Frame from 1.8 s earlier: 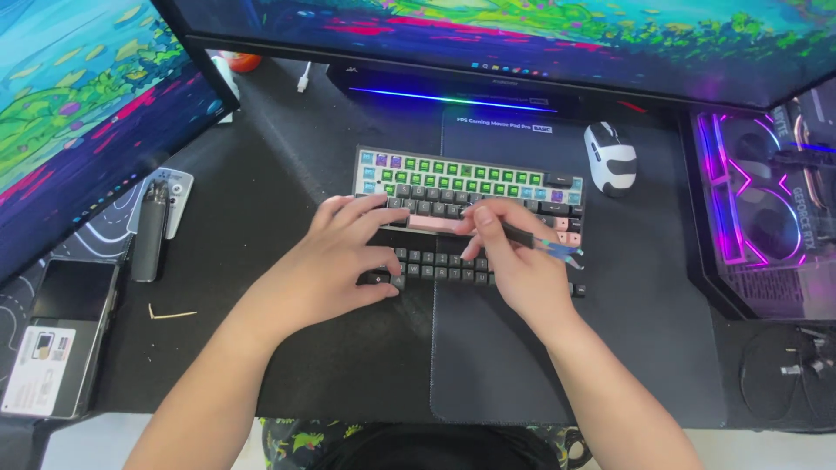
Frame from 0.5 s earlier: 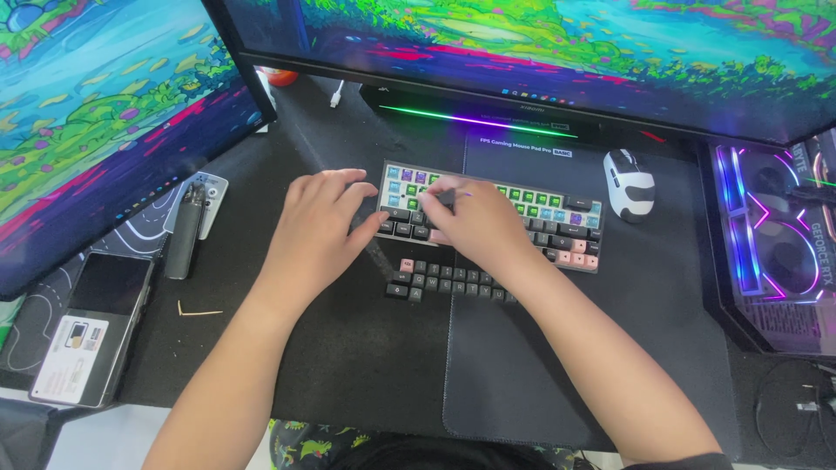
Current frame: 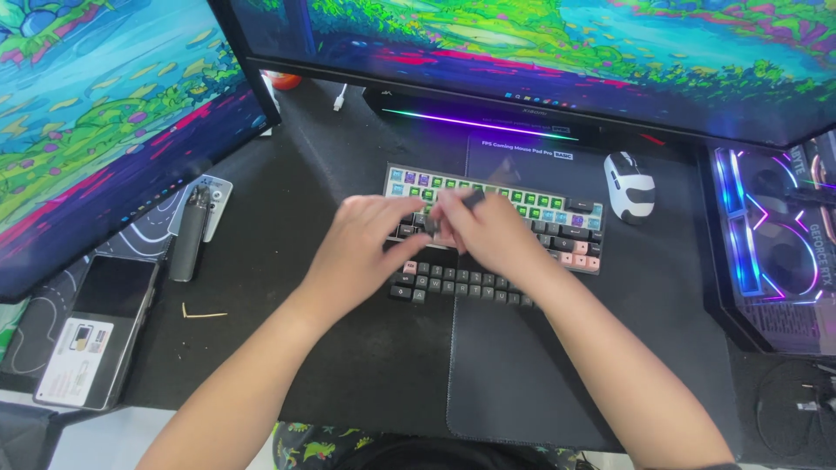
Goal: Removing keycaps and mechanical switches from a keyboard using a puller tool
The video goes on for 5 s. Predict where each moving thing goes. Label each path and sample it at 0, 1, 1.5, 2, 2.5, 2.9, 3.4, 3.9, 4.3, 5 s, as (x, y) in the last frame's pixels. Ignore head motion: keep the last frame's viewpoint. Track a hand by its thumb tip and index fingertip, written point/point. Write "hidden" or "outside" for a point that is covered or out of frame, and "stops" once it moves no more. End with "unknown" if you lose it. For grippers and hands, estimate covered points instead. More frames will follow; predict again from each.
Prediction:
wire keycap puller with dark handle: (470, 201) (542, 275) (540, 274) (534, 252) (478, 200) (473, 177) (530, 280) (526, 276) (561, 262) (571, 263)
dark keycap: (432, 225) (451, 282) (434, 297) stops
dark keycap: (446, 208) (446, 208) (446, 208) (446, 208) (446, 208) (444, 209) (469, 274) (475, 277) (457, 301) (451, 299)
left hand: (424, 242)/(428, 208) (450, 289)/(454, 273) (435, 310)/(441, 290) (396, 308)/(375, 293) (395, 305)/(382, 301) (409, 239)/(403, 230) (466, 284)/(476, 258) (467, 279)/(469, 268) (455, 307)/(445, 296) (401, 308)/(381, 303)
right hand: (438, 193)/(441, 241) (511, 250)/(487, 249) (504, 250)/(484, 256) (496, 234)/(487, 236) (441, 209)/(444, 216) (445, 174)/(449, 222) (494, 256)/(473, 272) (489, 260)/(478, 254) (530, 239)/(510, 236) (556, 232)/(513, 230)

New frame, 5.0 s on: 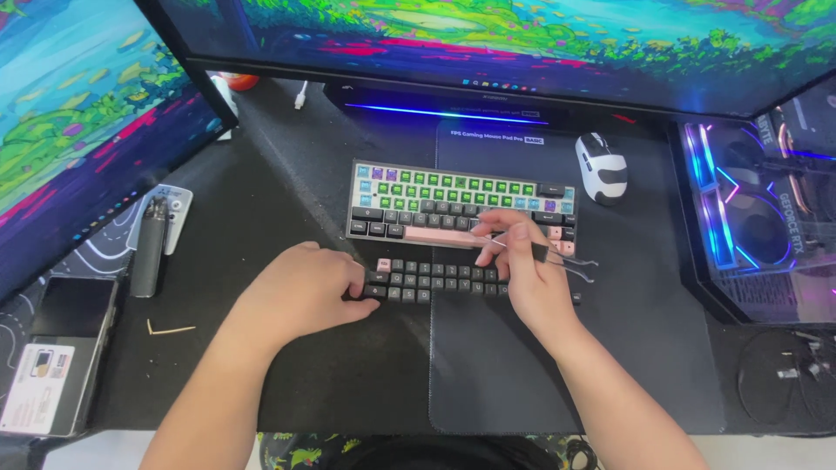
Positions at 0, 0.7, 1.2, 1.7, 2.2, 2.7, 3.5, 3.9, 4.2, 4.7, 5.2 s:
wire keycap puller with dark handle: (538, 252) (478, 209) (460, 173) (552, 257) (556, 252) (547, 257) (488, 190) (461, 186) (483, 189) (529, 268) (533, 277)
dark keycap: (427, 206) (427, 206) (427, 207) (480, 254) (447, 293) (438, 298) stops
dark keycap: (443, 208) (443, 208) (443, 208) (443, 208) (443, 208) (443, 208) (443, 208) (440, 208) (439, 218) (466, 266) (469, 264)
left hand: (373, 308)/(353, 305) (372, 300)/(354, 292) (376, 244)/(373, 221) (474, 265)/(490, 241) (441, 301)/(439, 288) (437, 306)/(447, 285) (409, 223)/(408, 195) (413, 225)/(414, 198) (430, 235)/(433, 204) (467, 272)/(474, 248) (465, 270)/(466, 256)
right hand: (520, 221)/(481, 221) (446, 197)/(445, 198) (429, 169)/(432, 221) (512, 232)/(491, 233) (523, 228)/(503, 224) (512, 233)/(494, 231) (463, 162)/(447, 206) (438, 182)/(445, 215) (449, 182)/(439, 213) (496, 241)/(470, 254) (498, 248)/(474, 251)

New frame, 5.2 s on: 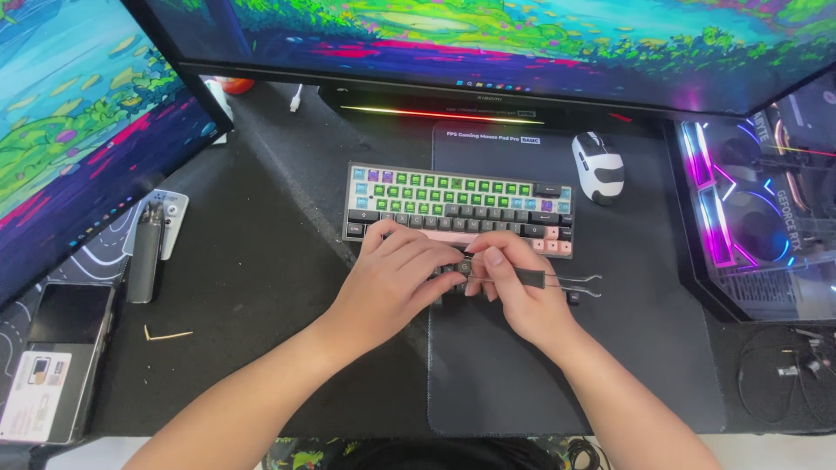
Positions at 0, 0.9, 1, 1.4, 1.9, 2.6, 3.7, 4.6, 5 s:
wire keycap puller with dark handle: (528, 278) (553, 250) (552, 251) (564, 245) (495, 206) (504, 202) (573, 227) (572, 227) (522, 215)
dark keycap: (464, 266) (454, 301) (452, 301) stops
dark keycap: (452, 210) (452, 210) (452, 210) (452, 210) (452, 210) (450, 225) (465, 296) stops
left hand: (459, 272)/(460, 258) (458, 307)/(449, 289) (453, 306)/(444, 289) (450, 313)/(451, 295) (433, 257)/(436, 236) (438, 251)/(438, 221) (467, 300)/(460, 289) (462, 308)/(472, 291) (466, 309)/(470, 296)
right hand: (492, 249)/(469, 253) (521, 217)/(497, 223) (519, 218)/(495, 224) (554, 208)/(512, 212) (464, 199)/(462, 207) (468, 189)/(455, 219) (588, 192)/(516, 211) (591, 191)/(521, 208) (492, 204)/(485, 208)

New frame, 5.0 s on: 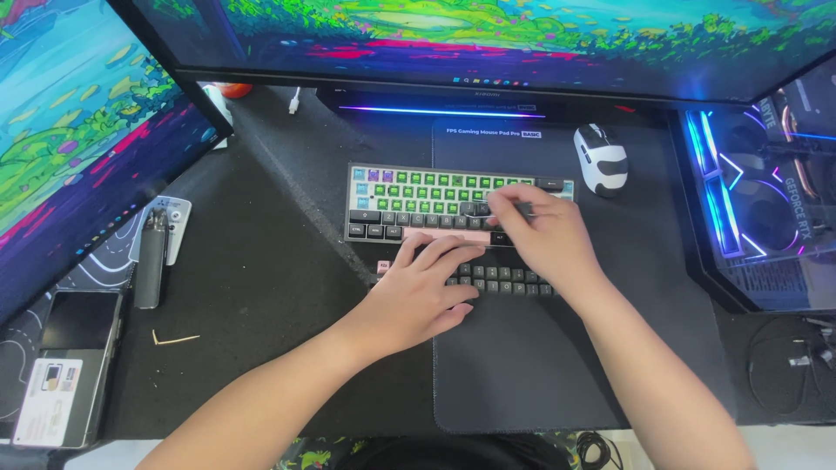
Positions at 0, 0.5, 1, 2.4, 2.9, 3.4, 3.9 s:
wire keycap puller with dark handle: (525, 209) (501, 174) (554, 263) (588, 229) (582, 218) (578, 218) (572, 219)
dark keycap: (466, 209) (468, 208) (484, 263) (482, 298) stops
left hand: (471, 305)/(475, 292) (456, 267)/(458, 243) (489, 274)/(489, 253) (481, 307)/(488, 288) (485, 311)/(472, 254) (483, 307)/(467, 260) (496, 307)/(489, 252)
right hand: (494, 199)/(488, 203) (471, 171)/(471, 221) (516, 241)/(489, 263) (578, 199)/(536, 206) (567, 192)/(529, 203) (563, 196)/(528, 204) (550, 196)/(523, 204)

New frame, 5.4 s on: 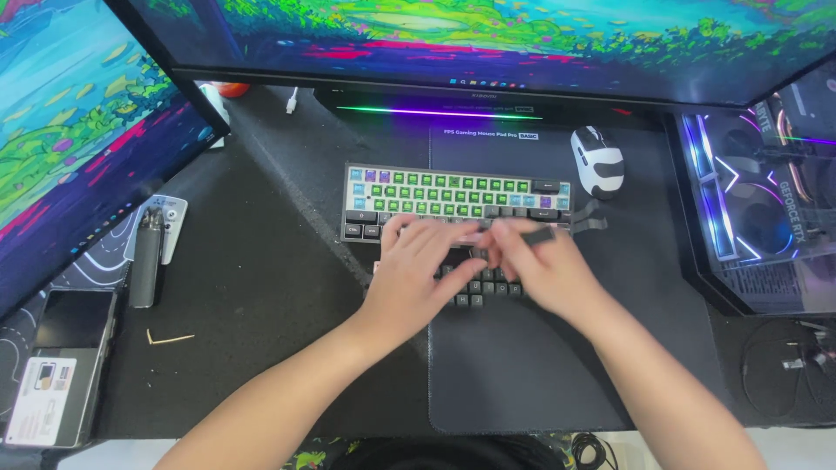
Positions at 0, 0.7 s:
wire keycap puller with dark handle: (537, 236) (551, 251)
dark keycap: (475, 239) (492, 262)
left hand: (484, 265)/(481, 226) (494, 262)/(489, 250)
right hand: (500, 222)/(489, 259) (515, 239)/(500, 244)

